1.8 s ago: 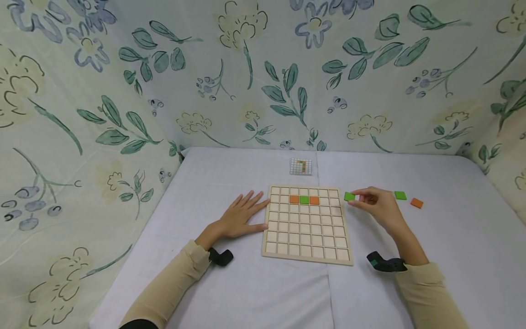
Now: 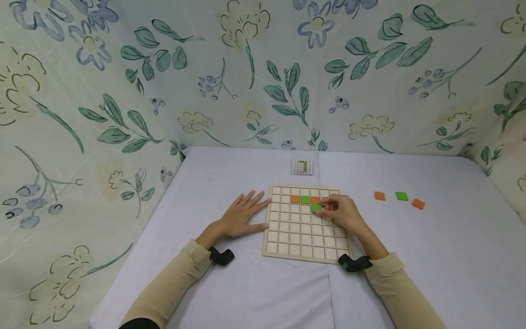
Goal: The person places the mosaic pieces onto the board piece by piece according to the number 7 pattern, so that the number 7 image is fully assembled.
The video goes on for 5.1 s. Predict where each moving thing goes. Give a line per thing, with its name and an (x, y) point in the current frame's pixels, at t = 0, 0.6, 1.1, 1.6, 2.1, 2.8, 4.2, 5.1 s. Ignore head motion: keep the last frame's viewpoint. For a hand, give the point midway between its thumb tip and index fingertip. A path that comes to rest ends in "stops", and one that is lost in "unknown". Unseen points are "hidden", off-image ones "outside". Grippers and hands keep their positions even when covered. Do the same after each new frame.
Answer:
right hand: (322, 210) (321, 211) (322, 211) (334, 202) (357, 192) (385, 191) (387, 197) (387, 198)

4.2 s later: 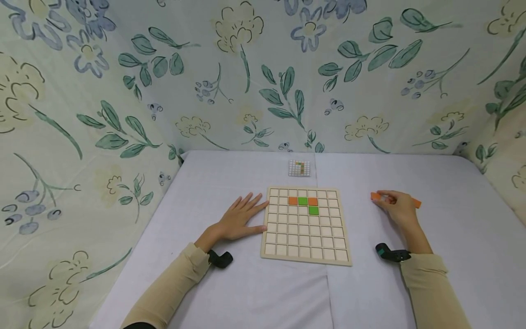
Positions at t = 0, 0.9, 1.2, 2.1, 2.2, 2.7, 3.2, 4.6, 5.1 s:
orange square mosaic tile: (376, 196) (375, 196) (370, 196) (342, 202) (338, 203) (323, 211) (316, 217) stops
right hand: (383, 197) (383, 197) (378, 198) (348, 204) (345, 206) (329, 213) (321, 219) (319, 222) (332, 211)

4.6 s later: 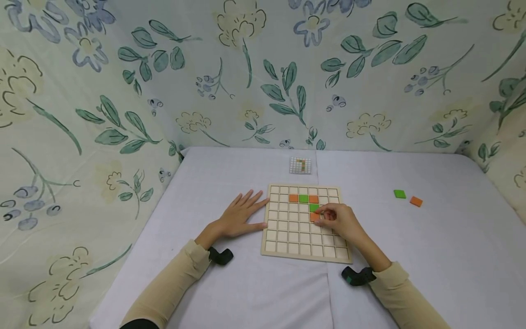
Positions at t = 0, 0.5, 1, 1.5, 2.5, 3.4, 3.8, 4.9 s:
right hand: (320, 219) (334, 208) (361, 198) (393, 191) (408, 189) (407, 193) (408, 194) (403, 190)

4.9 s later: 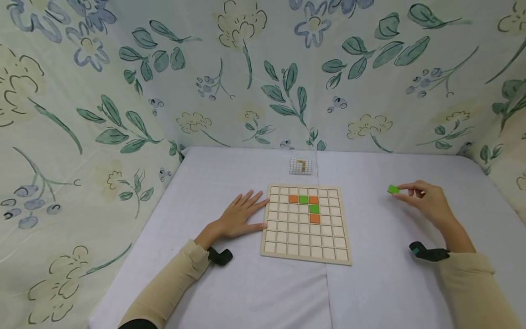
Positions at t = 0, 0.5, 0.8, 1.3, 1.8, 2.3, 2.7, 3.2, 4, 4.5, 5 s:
green square mosaic tile: (393, 189) (380, 192) (372, 196) (352, 205) (329, 218) (321, 224) (317, 227) stops
right hand: (403, 193) (389, 197) (380, 201) (359, 209) (336, 222) (327, 228) (324, 229) (323, 230) (322, 230) (327, 224) (354, 208)

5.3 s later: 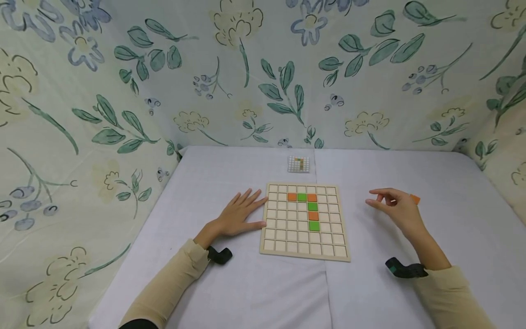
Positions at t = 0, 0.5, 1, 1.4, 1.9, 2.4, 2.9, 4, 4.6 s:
orange square mosaic tile: (415, 198) (415, 198) (415, 198) (413, 198) (413, 199) (414, 198) (407, 197) (365, 206) (342, 221)
right hand: (374, 197) (409, 191) (417, 195) (418, 200) (422, 202) (420, 202) (416, 199) (372, 209) (347, 224)

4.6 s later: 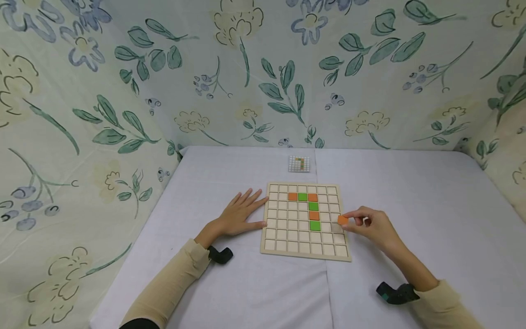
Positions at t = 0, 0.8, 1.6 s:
orange square mosaic tile: (343, 220) (319, 234) (315, 236)
right hand: (348, 224) (324, 236) (319, 240)

